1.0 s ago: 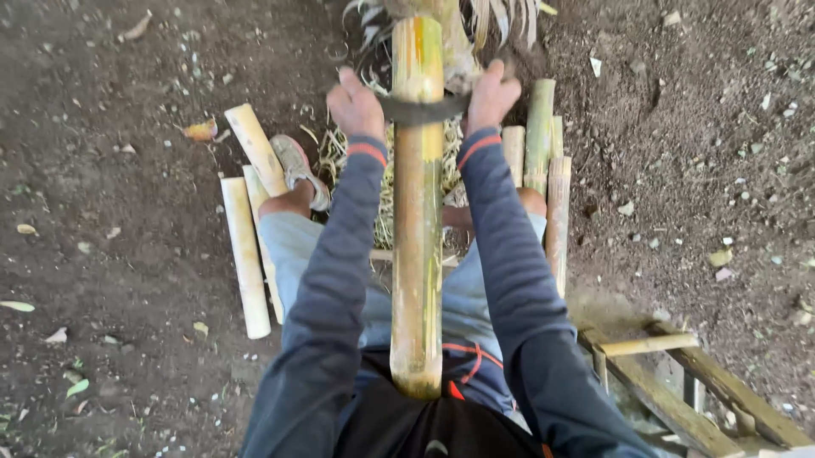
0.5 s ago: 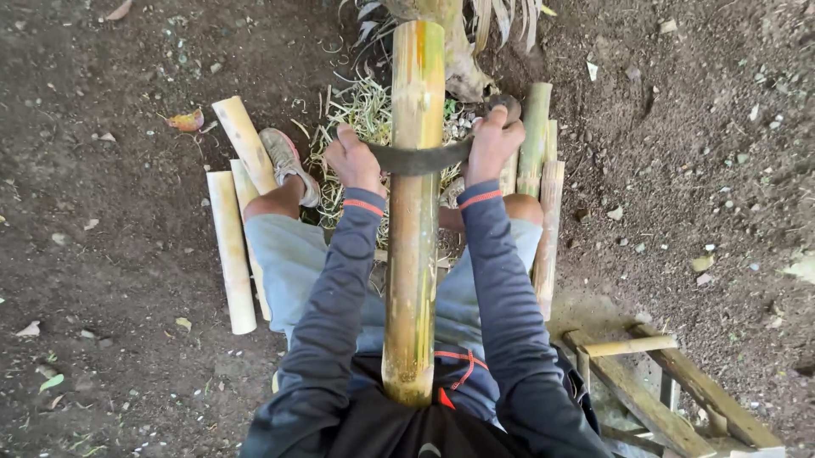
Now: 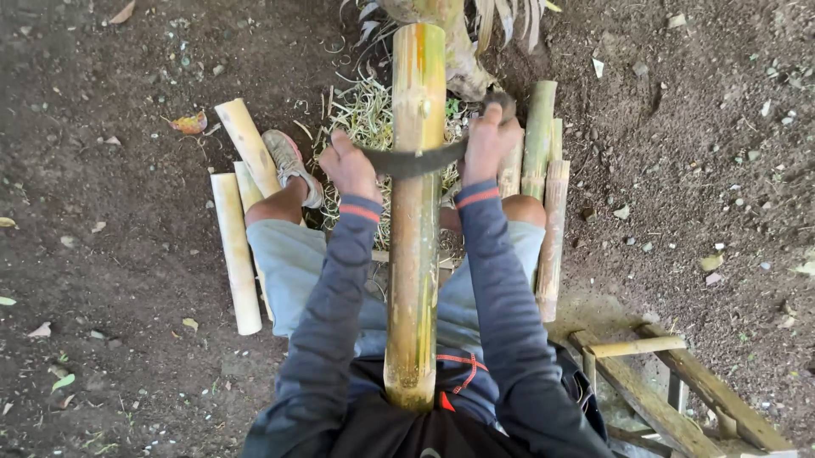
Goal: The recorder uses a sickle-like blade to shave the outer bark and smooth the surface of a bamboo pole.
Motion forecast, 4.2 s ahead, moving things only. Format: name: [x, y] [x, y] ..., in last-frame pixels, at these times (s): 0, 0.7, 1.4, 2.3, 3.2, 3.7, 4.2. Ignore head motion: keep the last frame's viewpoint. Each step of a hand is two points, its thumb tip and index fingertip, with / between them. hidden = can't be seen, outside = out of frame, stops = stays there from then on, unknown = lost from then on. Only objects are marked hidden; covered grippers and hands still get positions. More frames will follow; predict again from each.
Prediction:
curved sickle blade: [418, 163] [419, 107] [421, 111] [420, 83] [418, 53] [521, 173] [516, 190]
long partly shaved bamboo pole: [414, 216] [414, 216] [414, 216] [414, 216] [414, 216] [415, 243] [410, 235]
left hand: [333, 127]/[349, 143] [336, 70]/[354, 92] [336, 68]/[351, 85] [335, 53]/[353, 75] [338, 25]/[350, 45] [428, 148]/[420, 127] [477, 255]/[470, 259]
right hand: [496, 100]/[489, 107] [501, 54]/[493, 63] [507, 50]/[502, 58] [499, 37]/[491, 47] [503, 16]/[502, 29] [553, 166]/[547, 159] [542, 174]/[536, 171]

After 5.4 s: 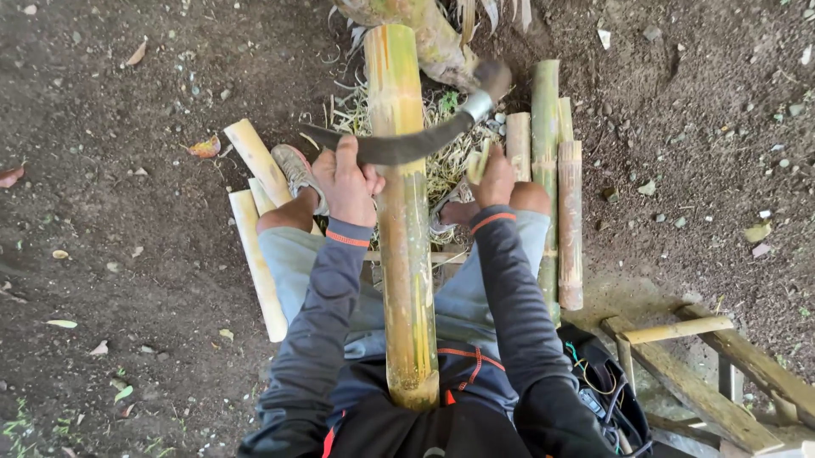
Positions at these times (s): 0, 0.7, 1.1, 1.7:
curved sickle blade: [410, 146] [412, 147] [411, 123] [411, 134]
left hand: [351, 140]/[358, 163] [357, 115]/[368, 145] [354, 90]/[364, 118] [329, 98]/[348, 125]
right hand: [483, 161]/[488, 151] [468, 101]/[461, 105] [477, 75]/[474, 81] [488, 77]/[488, 73]

